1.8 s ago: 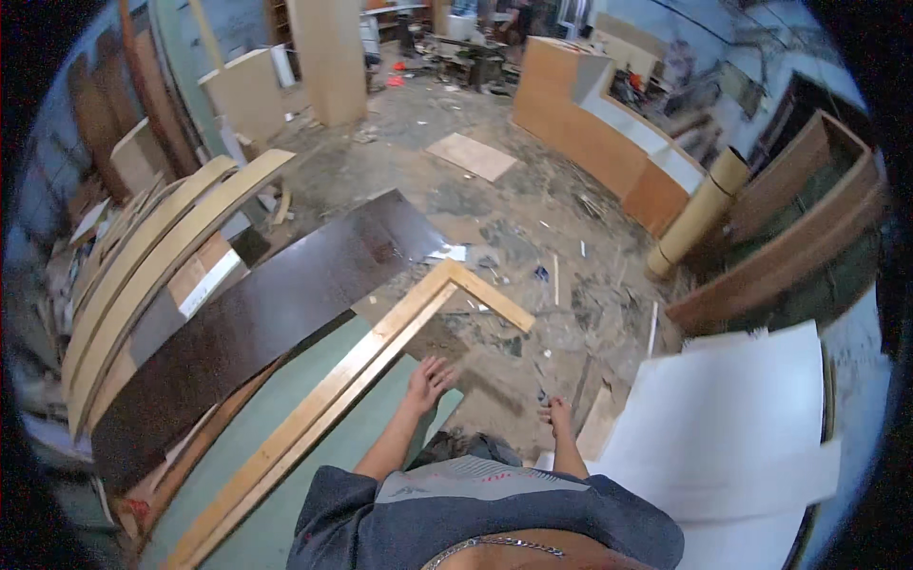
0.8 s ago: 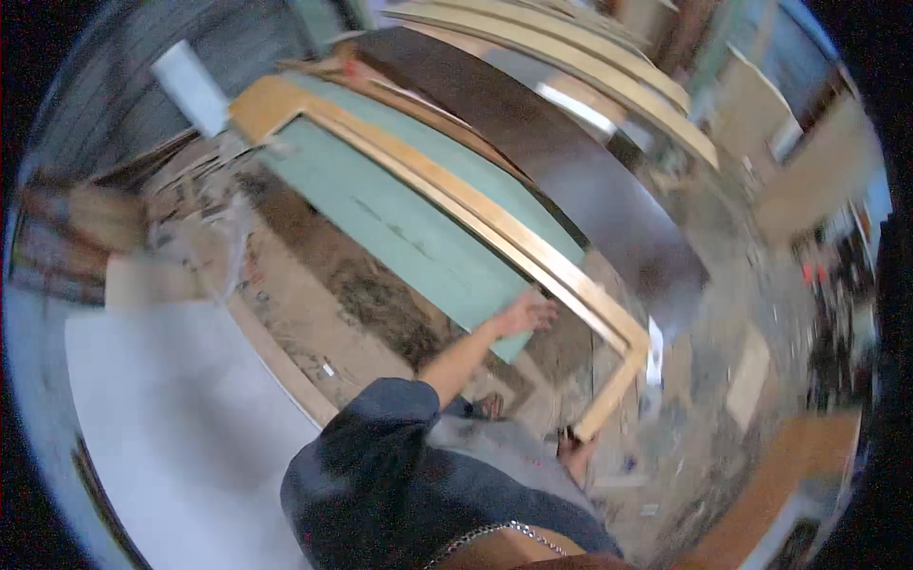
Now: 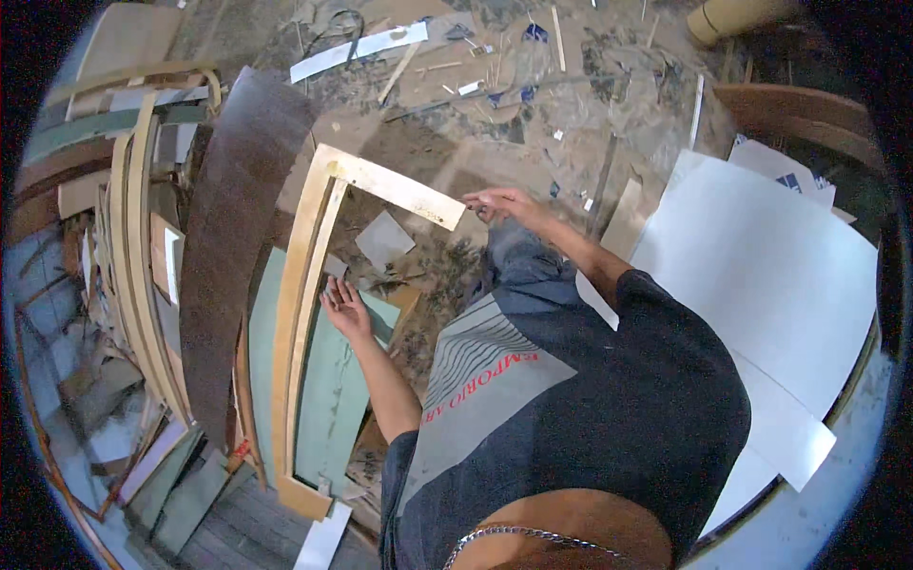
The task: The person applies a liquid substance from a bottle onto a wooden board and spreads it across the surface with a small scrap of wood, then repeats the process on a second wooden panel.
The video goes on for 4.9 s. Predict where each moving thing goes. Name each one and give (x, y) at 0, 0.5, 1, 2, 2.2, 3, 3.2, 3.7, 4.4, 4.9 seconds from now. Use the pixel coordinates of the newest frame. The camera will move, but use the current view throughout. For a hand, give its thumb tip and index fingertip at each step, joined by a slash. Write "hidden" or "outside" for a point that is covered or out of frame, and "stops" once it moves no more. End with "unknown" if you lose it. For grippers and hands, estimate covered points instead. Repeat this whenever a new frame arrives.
small flat scrap spreader: (476, 208) (471, 211) (474, 213) (469, 217) (511, 201) (457, 168) (434, 177) (440, 151) (410, 139) (396, 131)
left hand: (322, 295)/(323, 284) (321, 293)/(323, 286) (325, 295)/(322, 288) (325, 291)/(324, 282) (326, 289)/(326, 279) (328, 286)/(325, 275) (332, 287)/(329, 277) (329, 287)/(326, 278) (333, 281)/(324, 272) (336, 273)/(331, 267)
right hand: (484, 200)/(468, 200) (475, 221)/(459, 204) (477, 225)/(459, 203) (487, 229)/(452, 203) (530, 219)/(492, 201) (455, 181)/(453, 161) (436, 191)/(434, 167) (438, 161)/(435, 146) (402, 152)/(399, 141) (394, 145)/(392, 129)

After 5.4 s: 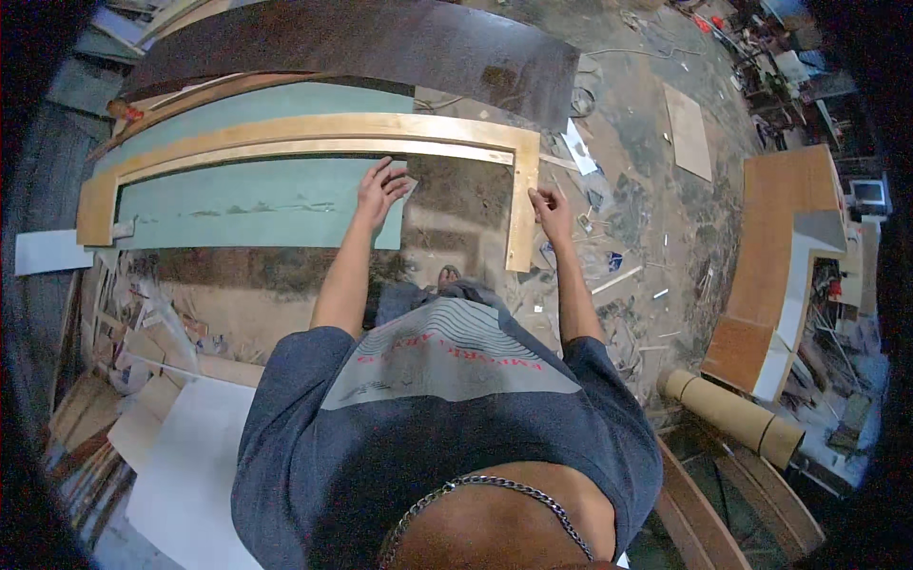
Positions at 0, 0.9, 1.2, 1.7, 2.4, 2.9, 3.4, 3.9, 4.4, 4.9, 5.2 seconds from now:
small flat scrap spreader: (536, 197) (560, 214) (533, 168) (295, 160) (190, 143) (203, 135) (208, 135) (157, 147) (166, 140) stops
left hand: (386, 169)/(391, 159) (400, 179)/(401, 164) (410, 220)/(404, 200) (266, 286)/(264, 277) (204, 308)/(209, 303) (149, 237)/(151, 232) (155, 223)/(158, 214) (156, 213)/(156, 203) stops
right hand: (532, 193)/(534, 194) (557, 199)/(557, 198) (533, 156)/(534, 154) (287, 166)/(295, 157) (184, 145)/(201, 129) (199, 138)/(208, 138) (204, 138)/(212, 137) (151, 151)/(167, 140) (159, 149)/(173, 133) stops

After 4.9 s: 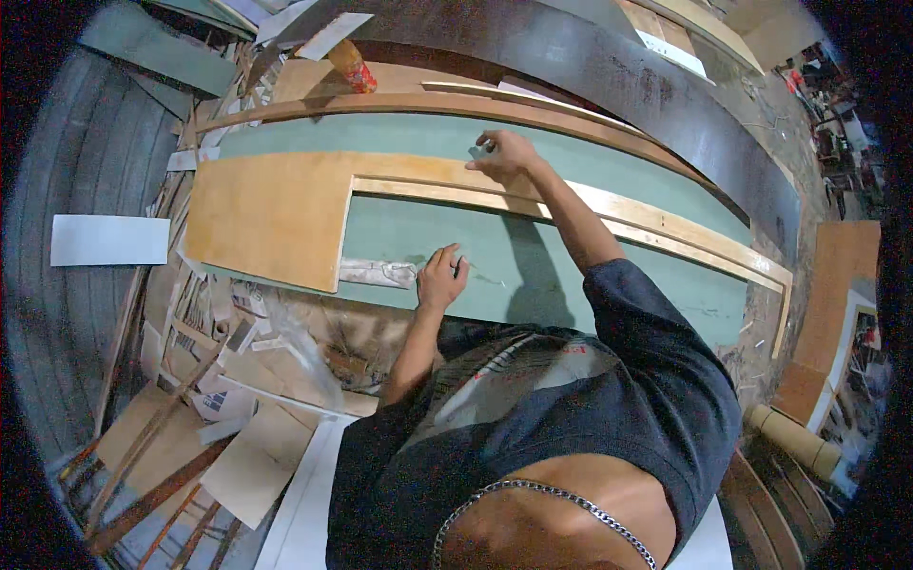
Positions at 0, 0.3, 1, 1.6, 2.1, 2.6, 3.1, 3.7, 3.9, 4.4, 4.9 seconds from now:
small flat scrap spreader: (478, 152) (488, 155) (606, 219) (630, 238) (664, 271) (675, 305) (590, 249) (595, 254) (567, 271) hidden hidden
left hand: (463, 261)/(458, 246) (465, 261)/(461, 247) (457, 265)/(452, 249) (456, 261)/(451, 245) (462, 259)/(452, 243) (457, 253)/(449, 241) (583, 259)/(587, 238) (597, 277)/(602, 263) (602, 284)/(609, 282) (595, 281)/(587, 292) (511, 235)/(507, 195)
right hand: (472, 169)/(484, 146) (485, 169)/(492, 144) (578, 228)/(623, 198) (629, 236)/(632, 239) (664, 270)/(660, 272) (679, 301)/(665, 311) (593, 260)/(586, 252) (587, 262)/(578, 252) (555, 265)/(545, 248) (573, 287)/(549, 244) (602, 233)/(566, 188)

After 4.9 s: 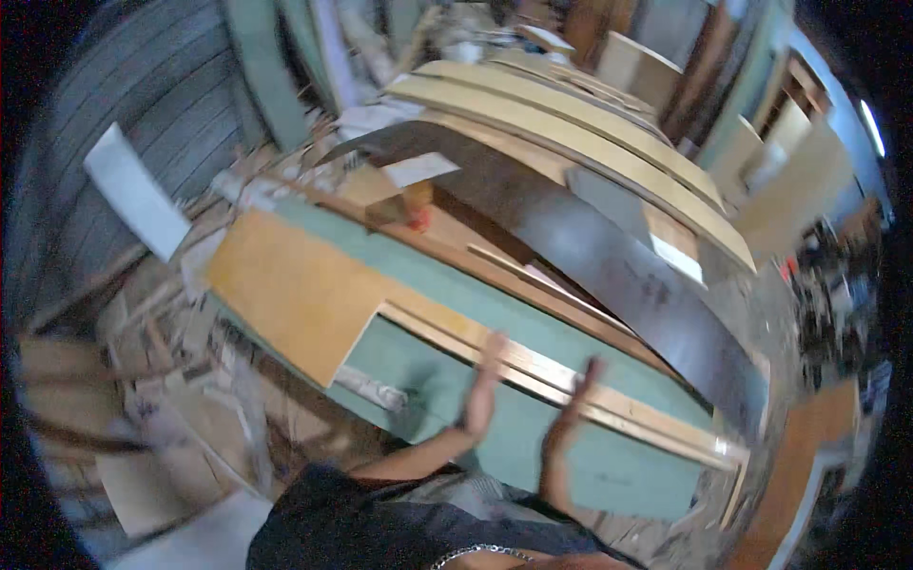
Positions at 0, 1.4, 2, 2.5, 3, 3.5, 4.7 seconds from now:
small flat scrap spreader: hidden (573, 440) (508, 392) (494, 416) (494, 415) (492, 410) hidden
left hand: (507, 388)/(511, 355) (453, 400)/(458, 393) (505, 381)/(510, 383) (494, 412)/(511, 426) (486, 416)/(497, 430) (466, 391)/(477, 403) (415, 380)/(431, 397)
right hand: (579, 401)/(559, 361) (574, 442)/(566, 451) (550, 390)/(544, 381) (479, 427)/(481, 427) (482, 421)/(490, 420) (508, 415)/(503, 409) (401, 385)/(414, 380)

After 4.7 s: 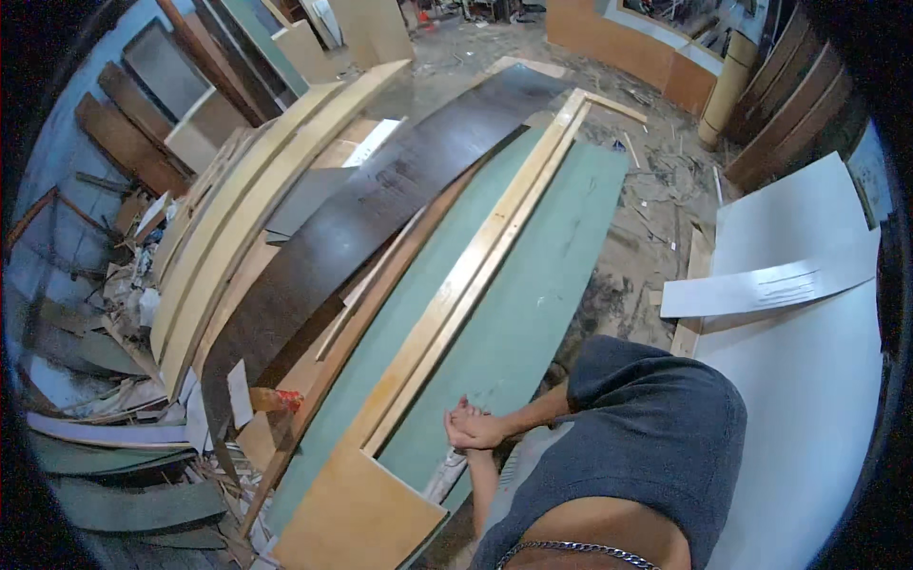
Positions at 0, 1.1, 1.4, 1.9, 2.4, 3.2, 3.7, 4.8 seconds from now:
left hand: (446, 426)/(467, 410) (476, 310)/(500, 311) (487, 327)/(511, 326) (510, 359)/(533, 356) (577, 392)/(574, 368) (527, 424)/(547, 406) (701, 391)/(709, 374) (455, 392)/(480, 360)
right hand: (450, 439)/(448, 425) (500, 230)/(501, 228) (460, 326)/(472, 329) (492, 360)/(504, 372) (510, 377)/(519, 359) (425, 410)/(434, 386) (525, 341)/(527, 331) (469, 401)/(486, 381)

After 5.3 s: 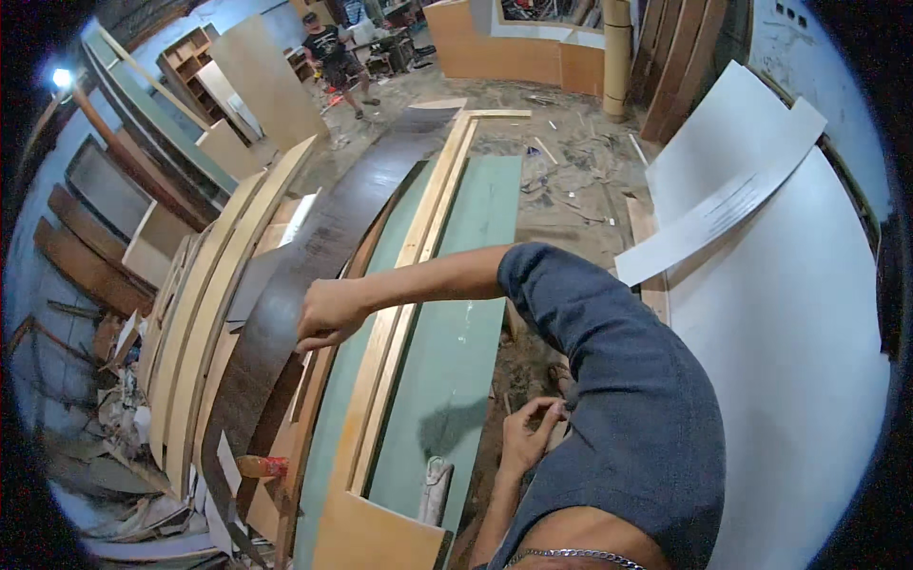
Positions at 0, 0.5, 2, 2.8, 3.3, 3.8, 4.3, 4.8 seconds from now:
left hand: (556, 404)/(557, 400) (482, 336)/(476, 338) (432, 383)/(413, 382) (435, 403)/(410, 401) stops
right hand: (307, 355)/(326, 337) (494, 464)/(497, 449) (463, 267)/(471, 266) stops

